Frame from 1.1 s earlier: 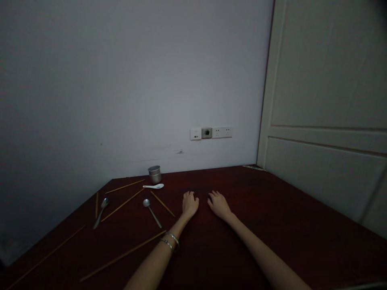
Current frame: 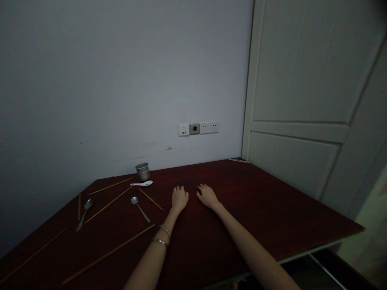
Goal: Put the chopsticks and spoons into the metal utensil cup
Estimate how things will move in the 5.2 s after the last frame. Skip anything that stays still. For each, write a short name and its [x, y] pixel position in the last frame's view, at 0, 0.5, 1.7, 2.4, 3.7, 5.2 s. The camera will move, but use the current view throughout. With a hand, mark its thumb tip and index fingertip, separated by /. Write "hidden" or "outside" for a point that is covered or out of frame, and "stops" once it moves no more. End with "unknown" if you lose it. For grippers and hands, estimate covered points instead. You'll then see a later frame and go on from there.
reddish-brown wooden chopstick: [35, 255] [35, 255] hidden [19, 267] [171, 192] [178, 205]
reddish-brown wooden chopstick: [110, 253] [110, 253] [110, 253] [118, 251] [181, 192] [181, 204]
left hand: [186, 192]/[184, 189] [186, 194]/[184, 189] [95, 203]/[99, 202] [40, 257]/[44, 252] [173, 176]/[172, 175] [178, 188]/[177, 186]
right hand: [198, 192]/[198, 188] [199, 193]/[199, 189] [115, 247]/[111, 246] [110, 256]/[109, 259] [178, 183]/[179, 181] [177, 193]/[179, 192]

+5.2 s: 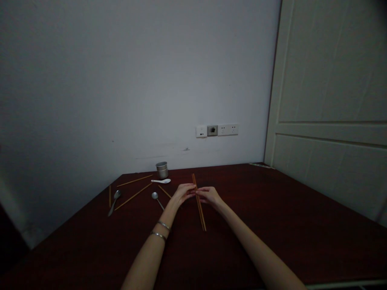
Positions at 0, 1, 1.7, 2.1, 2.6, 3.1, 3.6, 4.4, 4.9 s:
reddish-brown wooden chopstick: [198, 202] [194, 208] [190, 216] [189, 217] stops
reddish-brown wooden chopstick: [200, 202] [196, 208] [192, 216] [190, 217] stops
light wooden chopstick: [134, 196] [134, 196] [134, 196] [134, 196] [134, 196] [134, 196] [134, 196] [134, 186] [163, 164]
light wooden chopstick: [168, 195] [168, 195] [168, 195] [168, 195] [168, 195] [168, 195] [168, 195] [172, 191] [192, 174]
left hand: [196, 187]/[195, 185] [194, 187]/[191, 189] [192, 194]/[189, 196] [190, 197]/[187, 196] [190, 197]/[187, 196] [187, 184]/[183, 185] [143, 185]/[141, 183] [139, 185]/[136, 185] [166, 161]/[166, 161]
right hand: [196, 192]/[197, 191] [193, 196]/[195, 196] [197, 192]/[199, 194] [197, 197]/[199, 197] [197, 196]/[199, 197] [196, 192]/[195, 192] [169, 194]/[169, 193] [171, 192]/[172, 191] [190, 173]/[190, 173]

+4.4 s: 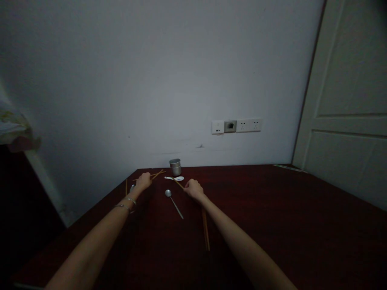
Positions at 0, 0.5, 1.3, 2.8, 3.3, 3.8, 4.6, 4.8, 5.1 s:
light wooden chopstick: [148, 181] [178, 161] [210, 188] [211, 192] [211, 195] [212, 209] [209, 216] stops
light wooden chopstick: [186, 191] [210, 175] [215, 191] [214, 194] [214, 197] [214, 210] [211, 219] stops
left hand: [153, 181]/[150, 180] [180, 158]/[180, 158] [212, 184]/[211, 183] [212, 188]/[211, 188] [214, 190]/[212, 190] [200, 180]/[202, 186] [195, 185]/[196, 187] stops
right hand: [185, 191]/[185, 189] [206, 172]/[206, 172] [212, 186]/[214, 186] [210, 193]/[213, 194] [210, 195]/[213, 194] [211, 209]/[214, 204] [210, 216]/[211, 209] stops

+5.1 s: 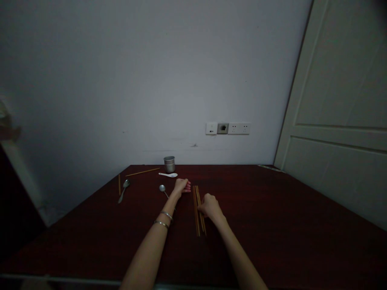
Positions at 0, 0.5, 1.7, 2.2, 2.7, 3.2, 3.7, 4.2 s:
light wooden chopstick: [200, 209] [199, 209] [197, 200] stops
light wooden chopstick: [143, 172] [143, 172] [143, 172] [143, 172] [143, 172] [143, 171] [139, 157] [155, 154]
left hand: [188, 182]/[190, 184] [188, 182]/[190, 184] [120, 181]/[117, 183] unknown
right hand: [200, 208]/[202, 204] [200, 209]/[201, 205] [170, 173]/[169, 174] [151, 168]/[149, 169] [146, 175]/[147, 173] [144, 174]/[146, 172] [146, 160]/[144, 161] [170, 153]/[167, 153]

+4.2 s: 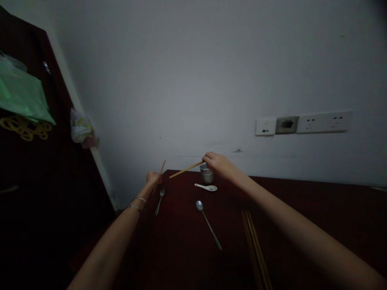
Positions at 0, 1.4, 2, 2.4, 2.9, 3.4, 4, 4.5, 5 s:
light wooden chopstick: hidden [261, 197] [267, 204] [272, 212] [273, 217] [273, 218] [271, 227] [270, 255] [270, 259]
light wooden chopstick: [190, 168] [267, 198] [272, 205] [276, 213] [277, 218] [277, 219] [275, 228] [274, 257] [274, 260]
right hand: [208, 163]/[205, 163] [275, 183]/[264, 175] [272, 178]/[271, 177] [267, 181]/[268, 180] [264, 184]/[266, 183] [265, 184]/[266, 183] [262, 193]/[265, 194] [254, 219]/[260, 216] [254, 223]/[261, 217]

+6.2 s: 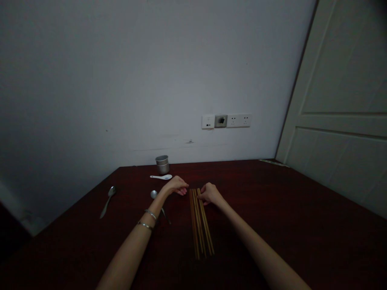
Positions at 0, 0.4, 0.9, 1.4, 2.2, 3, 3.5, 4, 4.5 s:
left hand: [190, 187]/[187, 189] [191, 193]/[189, 194] [192, 195]/[189, 196] [193, 194]/[189, 195] [192, 193]/[188, 194] [190, 179]/[187, 183] [163, 188]/[166, 187] unknown
right hand: [197, 199]/[201, 194] [199, 194]/[201, 190] [198, 195]/[201, 191] [198, 194]/[201, 190] [199, 198]/[201, 190] [208, 186]/[206, 185] [211, 186]/[209, 186] stops

